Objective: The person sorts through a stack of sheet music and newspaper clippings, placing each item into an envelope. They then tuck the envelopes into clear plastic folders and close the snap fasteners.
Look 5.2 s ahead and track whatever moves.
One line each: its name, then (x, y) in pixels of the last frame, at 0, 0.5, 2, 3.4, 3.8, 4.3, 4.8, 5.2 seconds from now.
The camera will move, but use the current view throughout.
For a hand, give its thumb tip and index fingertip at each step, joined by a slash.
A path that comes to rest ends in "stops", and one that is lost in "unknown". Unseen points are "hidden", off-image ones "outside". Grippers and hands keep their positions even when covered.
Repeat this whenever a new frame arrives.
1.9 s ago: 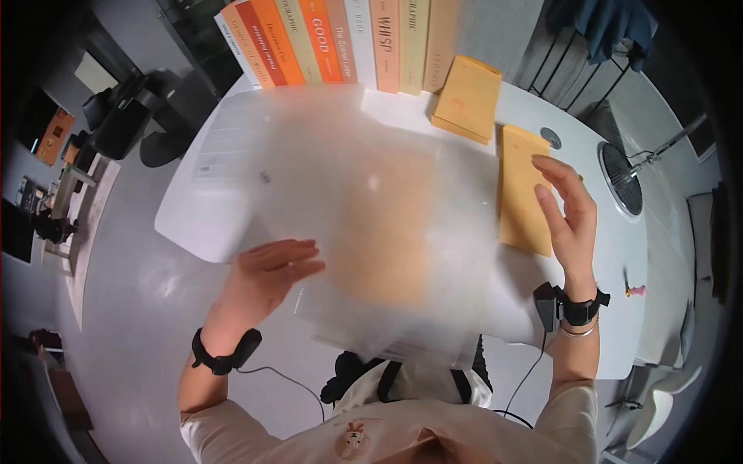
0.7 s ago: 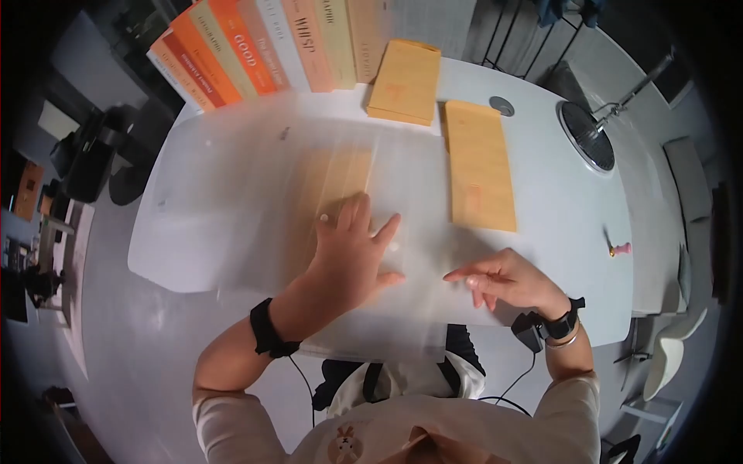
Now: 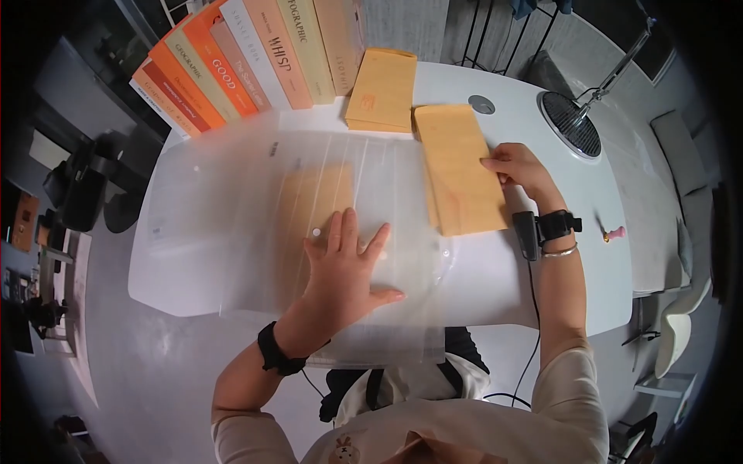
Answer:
clear plastic snap folder: (331, 238) (331, 231) (345, 249) (349, 259) (350, 252) stops
clear plastic snap folder: (203, 186) (203, 186) (203, 186) (203, 186) (203, 186) (203, 199) (193, 194) (224, 201)
bunch of manila envelopes: (461, 169) (490, 175) (303, 243) (312, 247) stops
left hand: (392, 293)/(383, 231) (371, 273)/(359, 220) (398, 266)/(397, 222) (319, 291)/(323, 271) (249, 205)/(224, 180) (191, 246)/(157, 229) (144, 245)/(141, 228) (133, 246)/(117, 197)
right hand: (484, 162)/(491, 166) (510, 163)/(507, 160) (393, 267)/(376, 254) (394, 268)/(357, 251) (453, 179)/(456, 146) (467, 187)/(480, 154) (472, 181)/(481, 150) (463, 184)/(486, 108)

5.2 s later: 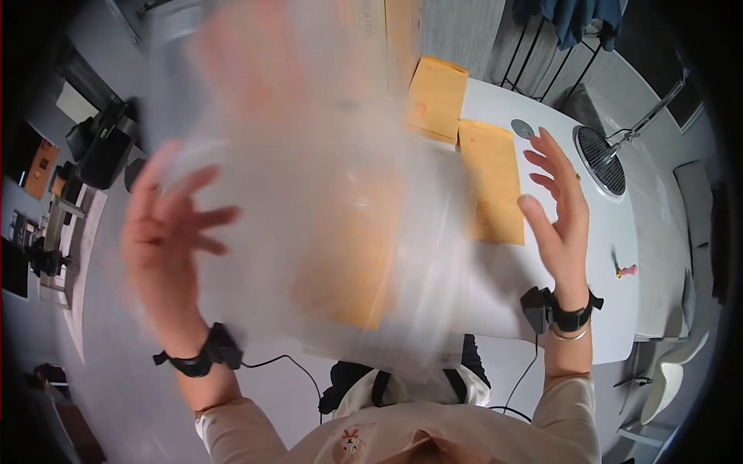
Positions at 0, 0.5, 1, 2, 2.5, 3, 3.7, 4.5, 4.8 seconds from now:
clear plastic snap folder: (284, 174) (370, 243) (365, 238) (370, 234) (368, 234) stops
bunch of manila envelopes: (492, 181) (492, 181) (492, 181) (502, 185) (493, 194) (508, 180) (518, 204) (495, 182) (492, 188)
left hand: (184, 199)/(173, 146) (292, 223)/(293, 185) (409, 308)/(430, 256) (407, 306)/(414, 247) (410, 304)/(417, 248) (409, 303)/(418, 248) (413, 306)/(424, 252) stops
right hand: (516, 199)/(542, 136) (421, 287)/(433, 260) (455, 284)/(448, 264) (502, 180)/(519, 158) (499, 176)/(516, 164) (528, 157)/(531, 148) (535, 174)/(530, 178) (503, 144)/(498, 146) (503, 153)/(506, 148)

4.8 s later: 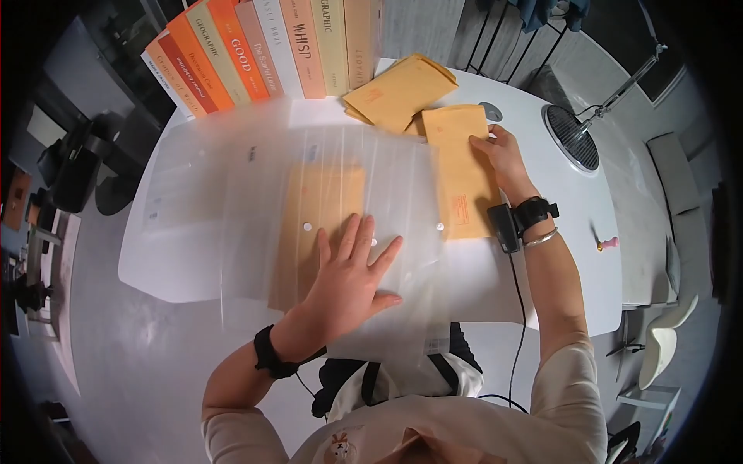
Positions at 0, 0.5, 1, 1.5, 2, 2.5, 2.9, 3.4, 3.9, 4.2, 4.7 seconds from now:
clear plastic snap folder: (334, 232) (334, 232) (334, 232) (314, 242) (332, 245) (321, 244) (332, 238) (355, 237) (356, 244) (356, 246) (363, 236)
bunch of manila envelopes: (462, 172) (555, 161) (514, 193) (426, 240) (368, 223) (316, 235) (283, 229) (300, 226) (314, 231) (314, 231) (325, 225)
left hand: (394, 299)/(397, 242) (394, 300)/(398, 243) (383, 285)/(383, 236) (330, 249)/(330, 216) (347, 249)/(369, 226) (236, 208)/(219, 189) (262, 221)/(249, 184) (278, 226)/(261, 185) (290, 226)/(277, 190) (292, 227)/(279, 189) (285, 260)/(260, 224)
right hand: (472, 136)/(474, 130) (583, 126)/(575, 106) (533, 189)/(525, 171) (439, 217)/(431, 184) (394, 204)/(378, 180) (358, 237)/(330, 207) (334, 224)/(302, 178) (521, 172)/(516, 160) (392, 262)/(366, 233) (383, 261)/(360, 234) (468, 236)/(464, 207)

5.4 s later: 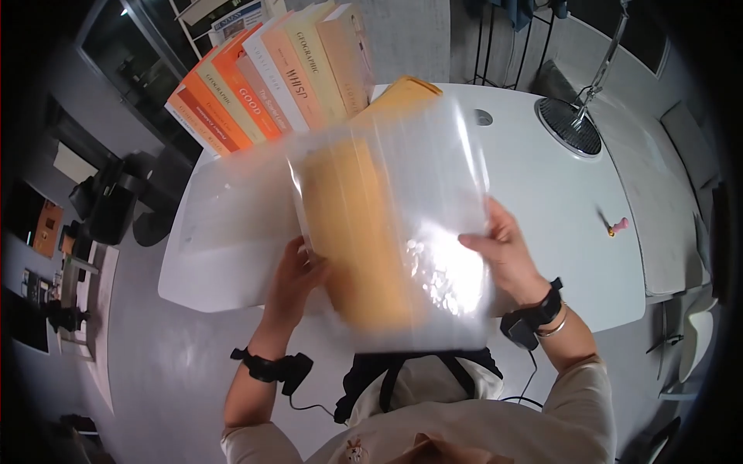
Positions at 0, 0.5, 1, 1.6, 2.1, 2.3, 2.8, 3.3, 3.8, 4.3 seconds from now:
clear plastic snap folder: (392, 232) (472, 147) (516, 144) (519, 156) (512, 149) (508, 149) (517, 153) (514, 155) (512, 154) hidden
clear plastic snap folder: (392, 220) (471, 136) (515, 135) (517, 132) (512, 129) (509, 129) (528, 119) (519, 125) (511, 123) (507, 127)
bunch of manila envelopes: (354, 232) (433, 160) (493, 144) (503, 134) (500, 128) (497, 132) (516, 121) (505, 126) (496, 125) (493, 127)
left hand: (331, 264)/(322, 238) (412, 204)/(400, 173) (478, 146)/(466, 129) (485, 136)/(478, 133) (476, 121)/(477, 122) (474, 124)/(474, 129) (463, 120)/(464, 119) (480, 127)/(460, 117) (480, 132)/(455, 114) (434, 103)/(410, 87)
right hand: (461, 241)/(458, 193) (559, 193)/(565, 170) (566, 157)/(565, 140) (556, 137)/(560, 133) (554, 138)/(560, 131) (554, 136)/(553, 132) (570, 131)/(567, 133) (561, 133)/(557, 133) (549, 140)/(555, 124) (560, 116)/(560, 104)

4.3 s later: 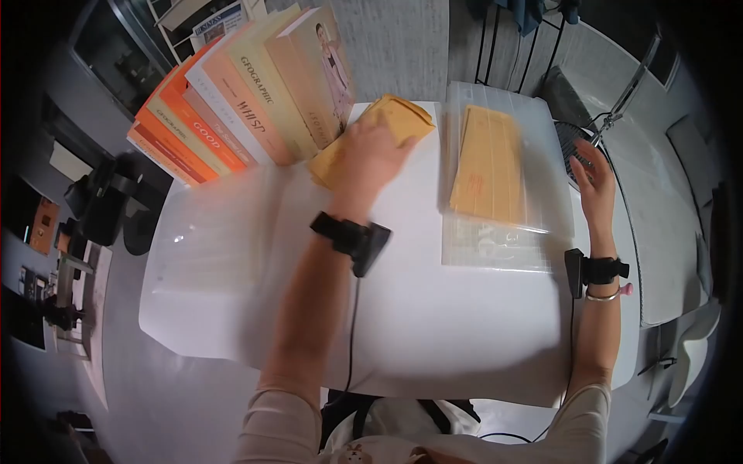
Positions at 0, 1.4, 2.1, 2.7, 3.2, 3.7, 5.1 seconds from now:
clear plastic snap folder: (215, 232) (215, 232) (215, 232) (203, 244) (244, 298) (277, 285) (282, 284)
stack of manila envelopes: (371, 142) (356, 294) (318, 316) (288, 350) stops
bunch of manila envelopes: hidden (384, 275) (381, 272) (384, 275) (384, 275) (384, 275) (415, 279)
left hand: (414, 140)/(386, 116) (371, 349)/(351, 311) (298, 268)/(262, 226) (231, 264)/(232, 248) (230, 390)/(246, 371) (233, 372)/(239, 348) (317, 321)/(293, 286)
right hand: (573, 161)/(575, 144) (420, 326)/(425, 273) (421, 291)/(417, 258) (428, 288)/(419, 265) (424, 288)/(415, 264) (422, 288)/(418, 261) (434, 268)/(426, 259)

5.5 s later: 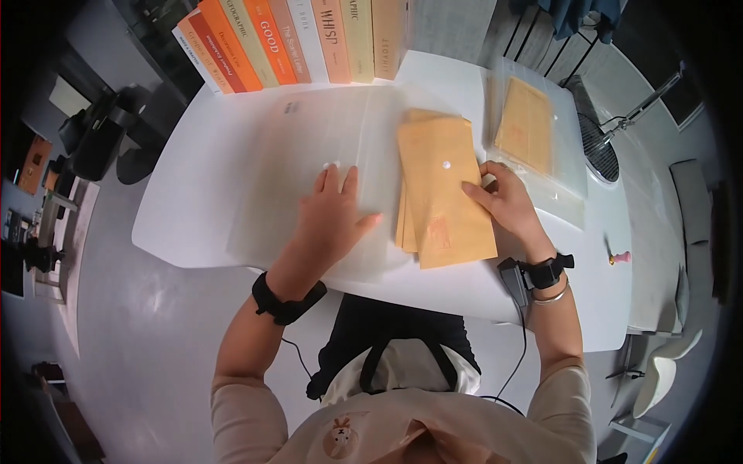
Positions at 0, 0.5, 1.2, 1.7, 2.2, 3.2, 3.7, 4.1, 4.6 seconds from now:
clear plastic snap folder: (319, 180) (328, 173) (361, 174) (325, 175) (317, 175) (260, 186) (314, 199) (305, 207) (306, 196)
bunch of manila envelopes: (447, 191) (448, 190) (472, 165) (447, 198) (445, 198) (288, 188) (308, 190) (292, 189) (285, 194)
left hand: (368, 215)/(349, 173) (404, 237)/(419, 193) (409, 240)/(414, 198) (377, 219)/(360, 176) (336, 177)/(333, 137) (378, 240)/(396, 194) (283, 216)/(250, 176) (268, 208)/(262, 186) (264, 218)/(250, 180)
right hand: (467, 187)/(473, 184) (468, 184)/(469, 173) (492, 177)/(504, 154) (465, 194)/(452, 177) (463, 196)/(450, 180) (336, 175)/(315, 157) (399, 211)/(388, 198) (330, 204)/(316, 191) (497, 149)/(493, 143)

